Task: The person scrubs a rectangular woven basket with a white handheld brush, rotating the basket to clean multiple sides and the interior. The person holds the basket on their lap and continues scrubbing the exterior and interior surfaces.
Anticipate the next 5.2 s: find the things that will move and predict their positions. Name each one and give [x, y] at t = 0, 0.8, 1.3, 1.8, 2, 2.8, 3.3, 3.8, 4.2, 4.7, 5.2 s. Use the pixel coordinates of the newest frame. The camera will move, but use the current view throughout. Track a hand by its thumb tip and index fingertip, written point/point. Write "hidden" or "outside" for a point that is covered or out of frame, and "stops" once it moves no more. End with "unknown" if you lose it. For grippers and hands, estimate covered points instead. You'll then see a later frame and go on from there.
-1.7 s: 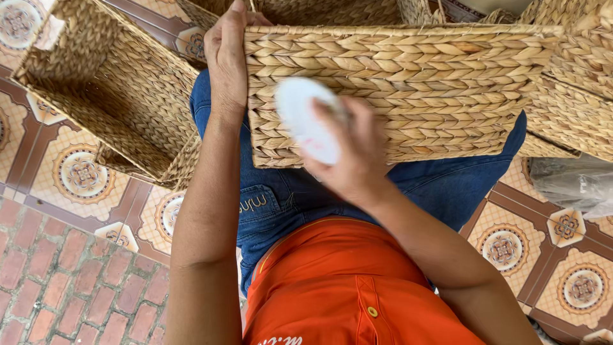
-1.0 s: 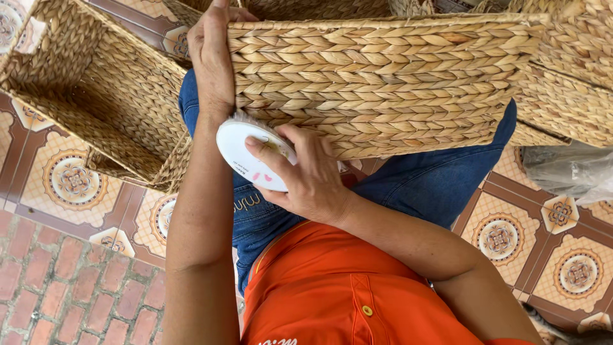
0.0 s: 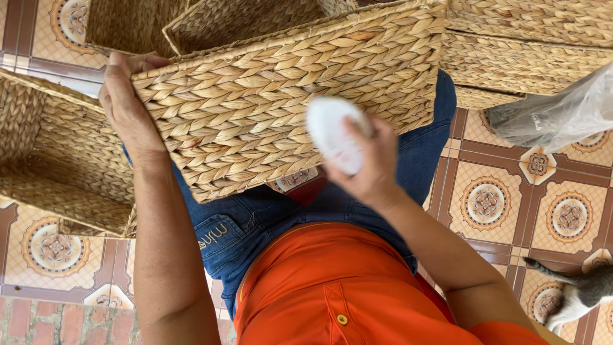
rectangular woven basket: [299, 101] [295, 97] [292, 97] [290, 101] [291, 103] [287, 104] [291, 101] [287, 105] [293, 103] [287, 103] [292, 107]
white oval scrub brush: [337, 134] [390, 73] [327, 84] [425, 53] [317, 80] [426, 77] [189, 190] [430, 107] [306, 156] [387, 87] [441, 50]
left hand: [106, 56]/[156, 69] [108, 55]/[157, 68] [103, 55]/[156, 68] [102, 56]/[155, 71] [94, 59]/[149, 70] [97, 66]/[152, 70] [97, 67]/[154, 76] [96, 66]/[152, 75] [105, 61]/[155, 72] [98, 63]/[150, 74] [103, 65]/[159, 74]
right hand: [331, 161]/[351, 123] [372, 100]/[413, 56] [315, 113]/[344, 71] [401, 82]/[448, 50] [298, 109]/[334, 63] [405, 100]/[443, 69] [206, 220]/[182, 180] [405, 130]/[443, 99] [298, 185]/[317, 144] [369, 113]/[407, 75] [420, 79]/[463, 38]

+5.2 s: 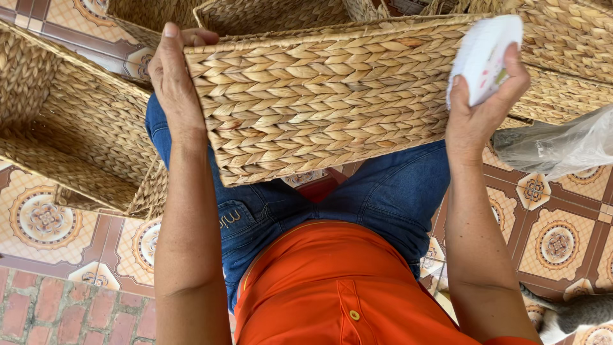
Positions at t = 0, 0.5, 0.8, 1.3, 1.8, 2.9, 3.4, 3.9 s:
rectangular woven basket: [333, 99] [334, 98] [336, 99] [336, 100] [336, 100] [350, 59] [354, 56] [346, 68]
white oval scrub brush: [485, 59] [222, 118] [339, 102] [292, 148] [388, 139] [569, 30] [550, 11] outside
left hand: [161, 33]/[207, 49] [157, 36]/[203, 52] [158, 39]/[202, 53] [158, 42]/[203, 53] [159, 45]/[202, 59] [131, 10]/[178, 0] [157, 58]/[173, 20] [169, 20]/[209, 12]
right hand: [457, 86]/[511, 50] [227, 156]/[237, 102] [328, 130]/[352, 90] [290, 181]/[304, 136] [372, 161]/[406, 130] [577, 15]/[585, 0] [592, 1]/outside outside

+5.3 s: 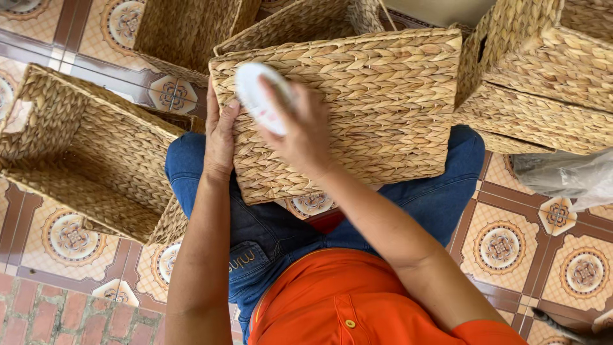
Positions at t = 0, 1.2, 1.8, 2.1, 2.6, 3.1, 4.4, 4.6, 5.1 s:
white oval scrub brush: [263, 98] [407, 62] [379, 75] [391, 89] [379, 123] [290, 173] [422, 135] [309, 144] [443, 87]
left hand: [235, 100]/[213, 69] [207, 93]/[215, 67] [213, 94]/[211, 71] [216, 96]/[213, 70] [217, 95]/[215, 73] [220, 95]/[214, 75] [222, 94]/[222, 76] [220, 92]/[218, 77] [216, 93]/[217, 79]
right hand: [261, 130]/[269, 87] [384, 81]/[422, 56] [361, 99]/[392, 68] [369, 107]/[407, 79] [366, 145]/[390, 112] [292, 197]/[296, 161] [400, 150]/[443, 125] [302, 166]/[317, 132] [417, 104]/[464, 75]

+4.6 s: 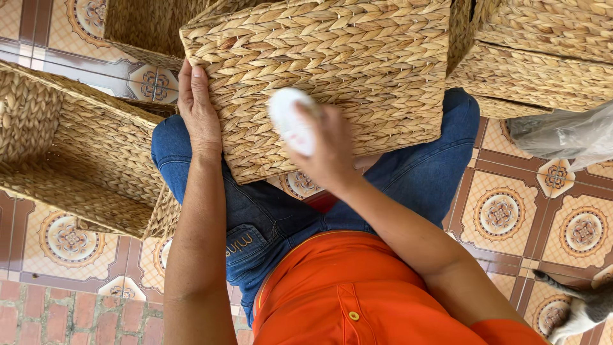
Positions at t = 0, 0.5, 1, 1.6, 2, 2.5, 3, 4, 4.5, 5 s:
white oval scrub brush: [294, 121] [431, 48] [329, 39] [244, 54] [334, 34] [210, 114] [363, 81] [254, 165] [435, 121] [322, 113]
left hand: [194, 71]/[191, 55] [190, 72]/[190, 58] [184, 73]/[189, 56] [183, 79]/[189, 56] [179, 77]/[185, 53] [185, 78]/[191, 58] [177, 76]/[183, 52] [190, 76]/[185, 52] [192, 73]/[189, 51] [189, 69]/[186, 49]
right hand: [290, 145]/[301, 107] [405, 70]/[453, 33] [317, 69]/[341, 26] [240, 91]/[252, 39] [321, 62]/[347, 18] [210, 146]/[214, 96] [347, 104]/[375, 67] [259, 191]/[257, 155] [413, 134]/[451, 110] [317, 139]/[329, 100]

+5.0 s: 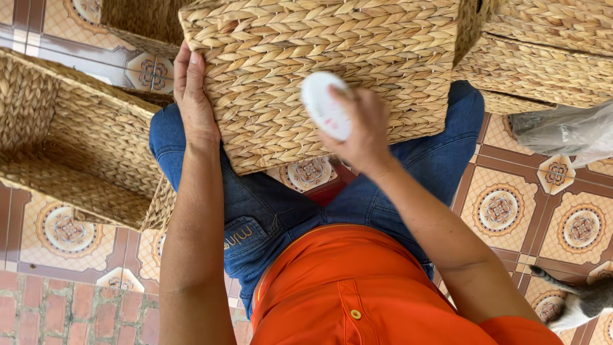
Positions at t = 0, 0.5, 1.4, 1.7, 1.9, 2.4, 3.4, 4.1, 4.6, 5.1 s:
white oval scrub brush: [328, 104] [355, 67] [299, 34] [442, 7] [372, 12] [279, 24] [351, 58] [317, 111] [256, 152] [439, 119]
left hand: [193, 58]/[191, 37] [196, 60]/[193, 42] [197, 62]/[192, 44] [198, 64]/[185, 41] [187, 66]/[184, 42] [159, 74]/[182, 42] [146, 75]/[188, 42] [183, 68]/[186, 46] [198, 68]/[185, 46] [201, 67]/[191, 46]
right hand: [321, 131]/[335, 90] [336, 93]/[369, 54] [289, 70]/[312, 19] [415, 28]/outside [350, 36]/outside [271, 57]/[289, 9] [337, 83]/[362, 43] [309, 135]/[322, 98] [259, 176]/[258, 140] [414, 136]/[451, 109]

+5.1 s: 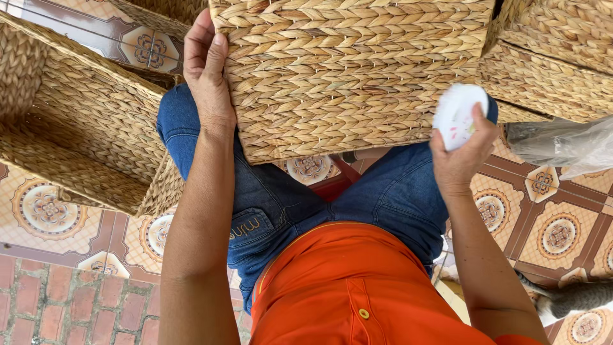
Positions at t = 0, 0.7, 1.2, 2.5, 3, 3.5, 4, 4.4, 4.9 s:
white oval scrub brush: [460, 116] [462, 72] [343, 65] [394, 0] outside [259, 18] [431, 32] [239, 93] [448, 78]
left hand: [218, 39]/[209, 15] [216, 34]/[211, 16] [217, 35]/[212, 18] [208, 35]/[210, 14] [206, 41]/[205, 18] [177, 41]/[206, 17] [177, 38]/[208, 14] [174, 42]/[210, 16] [197, 36]/[207, 15]
right hand: [431, 131]/[474, 106] [431, 92]/[478, 59] [328, 97]/[361, 49] [359, 26]/outside [340, 25]/outside [250, 60]/outside [397, 53]/[448, 18] [237, 129]/[249, 77] [419, 99]/[465, 66]

